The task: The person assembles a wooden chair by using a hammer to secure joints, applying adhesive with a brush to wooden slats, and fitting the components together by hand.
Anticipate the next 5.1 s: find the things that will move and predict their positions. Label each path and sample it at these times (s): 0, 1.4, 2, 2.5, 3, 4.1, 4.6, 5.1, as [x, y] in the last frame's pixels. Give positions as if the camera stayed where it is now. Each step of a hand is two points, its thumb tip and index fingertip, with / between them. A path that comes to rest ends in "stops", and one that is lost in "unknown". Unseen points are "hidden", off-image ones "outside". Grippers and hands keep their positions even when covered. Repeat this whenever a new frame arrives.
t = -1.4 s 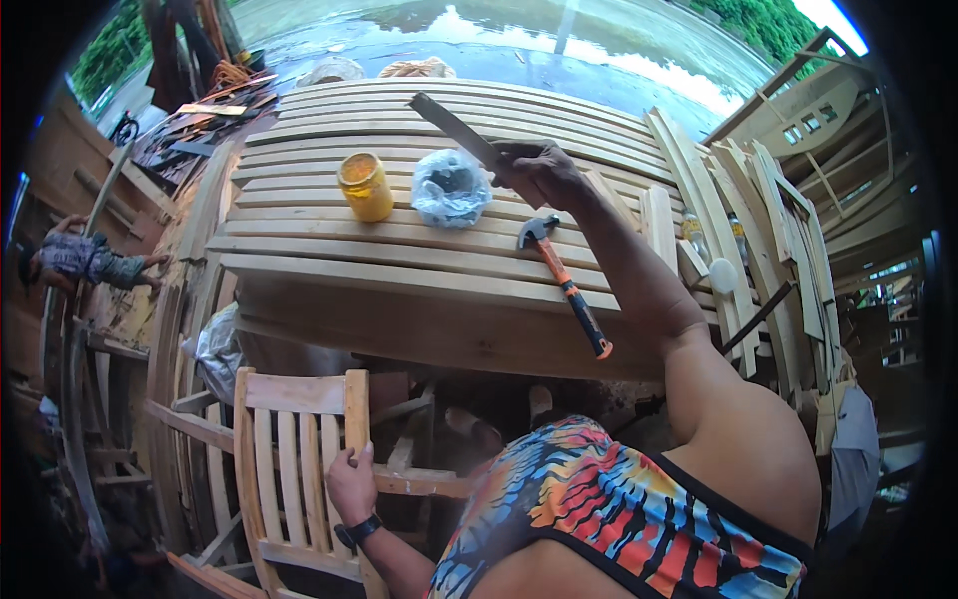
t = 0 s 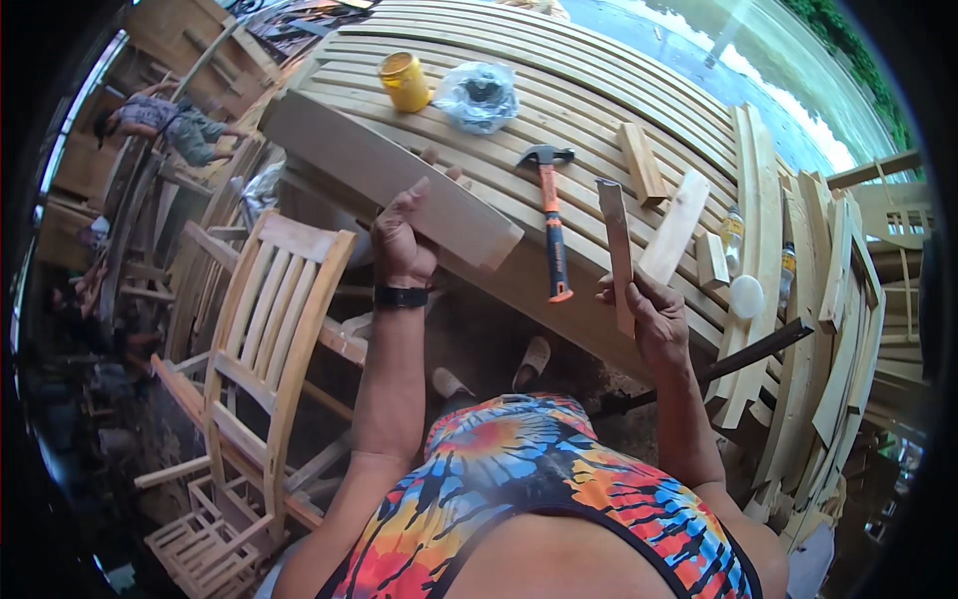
thin wooden glue applicator stick: [617, 255] [267, 451] [260, 448] [247, 447] [250, 443] [280, 419] [307, 341] [551, 49]
wide wooden chair rail with tenon ends: [392, 177] [266, 505] [267, 507] [266, 508] [267, 511] [272, 512] [240, 491] [258, 466]
left hand: [419, 199]/[424, 159] [262, 500]/[258, 480] [263, 501]/[259, 479] [262, 502]/[258, 481] [262, 508]/[258, 486] [266, 504]/[264, 486] [276, 485]/[265, 475] [290, 464]/[283, 453]
right hand: [626, 290]/[610, 266] [300, 460]/[281, 450] [293, 455]/[275, 448] [282, 448]/[258, 444] [279, 444]/[265, 438] [305, 414]/[293, 409] [337, 342]/[319, 328] [548, 39]/[541, 31]

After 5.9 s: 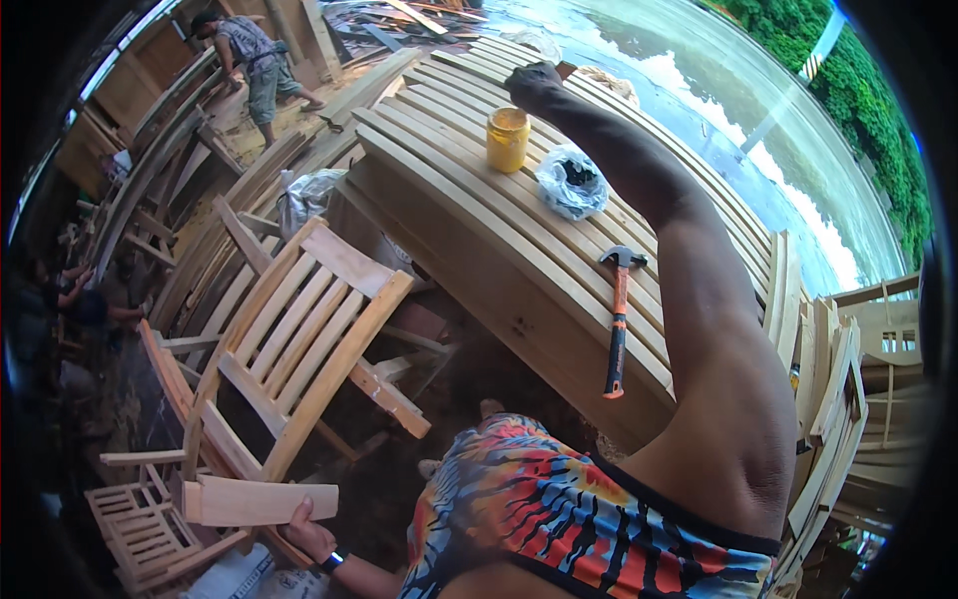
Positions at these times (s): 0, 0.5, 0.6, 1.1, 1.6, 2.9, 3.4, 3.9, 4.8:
thin wooden glue applicator stick: [551, 76] [537, 94] [542, 86] [465, 159] [292, 366] [265, 404] [270, 422] [287, 431] [287, 423]
wide wooden chair rail with tenon ends: [260, 502] [283, 537] [280, 536] [267, 467] [300, 446] [283, 458] [276, 450] [284, 448] [278, 465]
left hand: [301, 505]/[288, 495] [327, 536]/[304, 529] [321, 534]/[298, 527] [297, 484]/[286, 470] [327, 484]/[316, 471] [319, 492]/[309, 485] [311, 479]/[300, 485] [306, 489]/[292, 490] [298, 494]/[287, 497]
right hand: [513, 97]/[513, 97] [536, 86]/[538, 87] [551, 81]/[550, 81] [505, 177]/[492, 163] [340, 344]/[312, 343] [322, 401]/[292, 398] [331, 453]/[295, 435] [343, 444]/[316, 429] [340, 422]/[313, 410]

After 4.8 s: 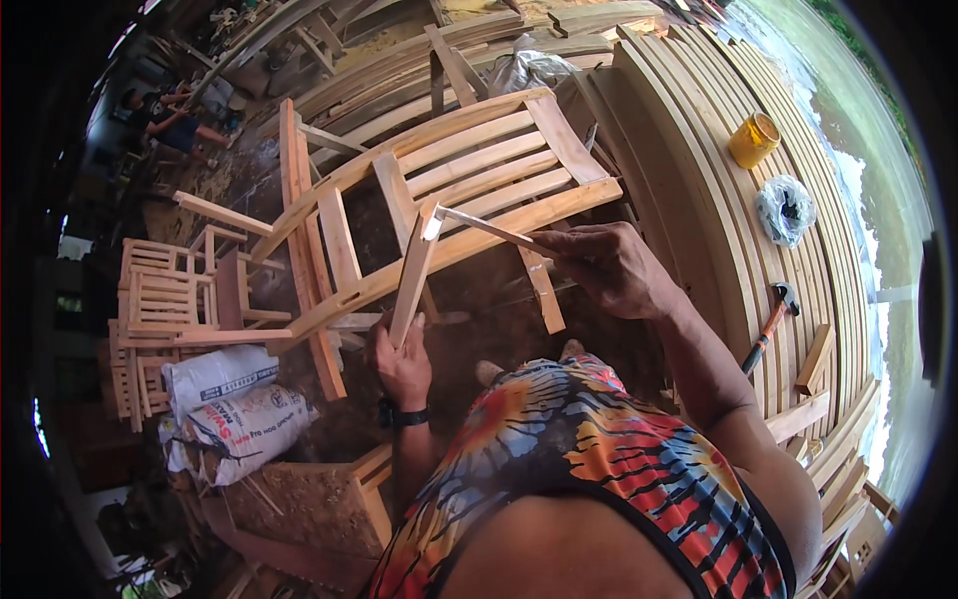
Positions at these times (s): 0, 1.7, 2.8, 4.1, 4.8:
thin wooden glue applicator stick: [501, 232] [516, 239] [518, 270] [560, 276] [503, 236]
wide wooden chair rail with tenon ends: [415, 277] [406, 283] [416, 277] [446, 314] [414, 300]
left hand: [417, 318]/[399, 315] [408, 324]/[393, 323] [417, 319]/[397, 316] [445, 346]/[447, 336] [413, 335]/[418, 320]
right hand: [566, 263]/[543, 235] [583, 275]/[559, 248] [570, 292]/[546, 265] [606, 285]/[582, 269] [560, 256]/[533, 237]

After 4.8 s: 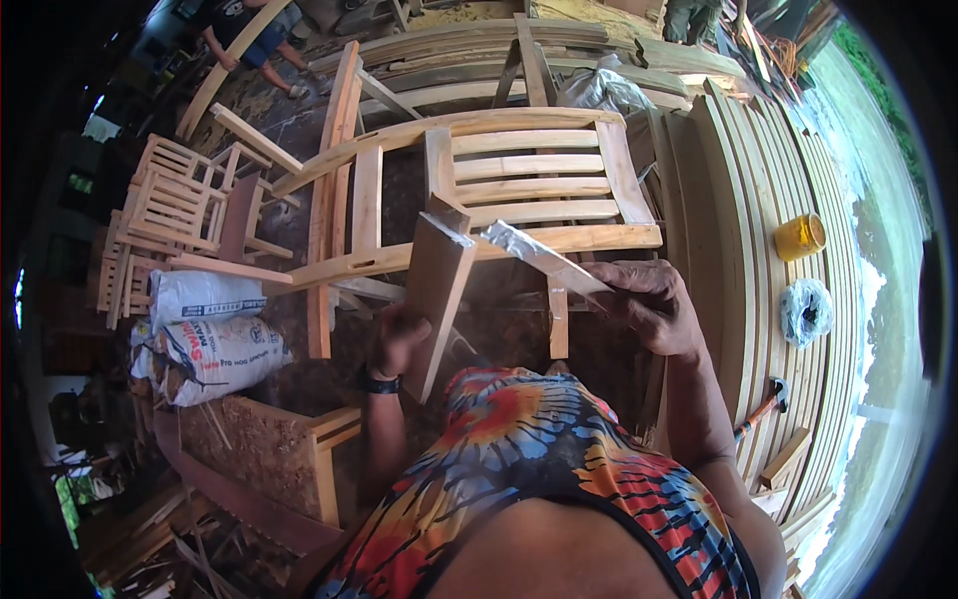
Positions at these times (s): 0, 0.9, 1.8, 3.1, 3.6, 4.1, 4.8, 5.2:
thin wooden glue applicator stick: [557, 265] [390, 114] [394, 120] [400, 111] [391, 114] [761, 133] [841, 255] [862, 271]
wide wooden chair rail with tenon ends: [437, 292] [361, 209] [379, 202] [381, 199] [381, 201] [361, 209] [335, 213] [340, 214]
left hand: [427, 328]/[433, 312] [343, 206]/[372, 204] [369, 199]/[384, 196] [369, 193]/[382, 191] [364, 197]/[382, 195] [341, 191]/[367, 199] [320, 193]/[345, 203] [328, 192]/[338, 198]
right hand: [606, 305]/[586, 276] [394, 108]/[394, 112] [398, 117]/[402, 121] [400, 114]/[410, 114] [394, 110]/[400, 111] [766, 132]/[768, 135] [820, 241]/[823, 243] [871, 282]/[871, 285]

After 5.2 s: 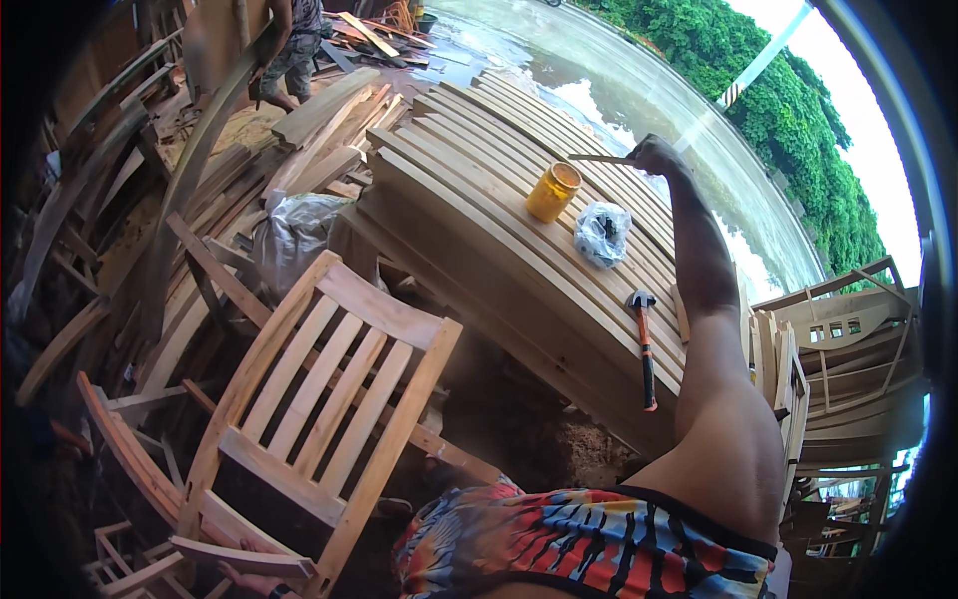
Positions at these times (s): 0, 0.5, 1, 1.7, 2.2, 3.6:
thin wooden glue applicator stick: [617, 160] [306, 288] [183, 464] [178, 479] [181, 470] [334, 419]
wide wooden chair rail with tenon ends: [242, 559] [251, 544] [251, 536] [257, 525] [258, 524] [120, 491]
left hand: [218, 558]/[223, 547] [229, 555]/[237, 534] [235, 547]/[240, 526] [248, 534]/[249, 516] [250, 535]/[251, 516] [116, 486]/[112, 482]
right hand: [633, 161]/[632, 160] [328, 285]/[313, 277] [183, 454]/[184, 446] [179, 471]/[181, 464] [179, 459]/[180, 449] [375, 449]/[365, 425]

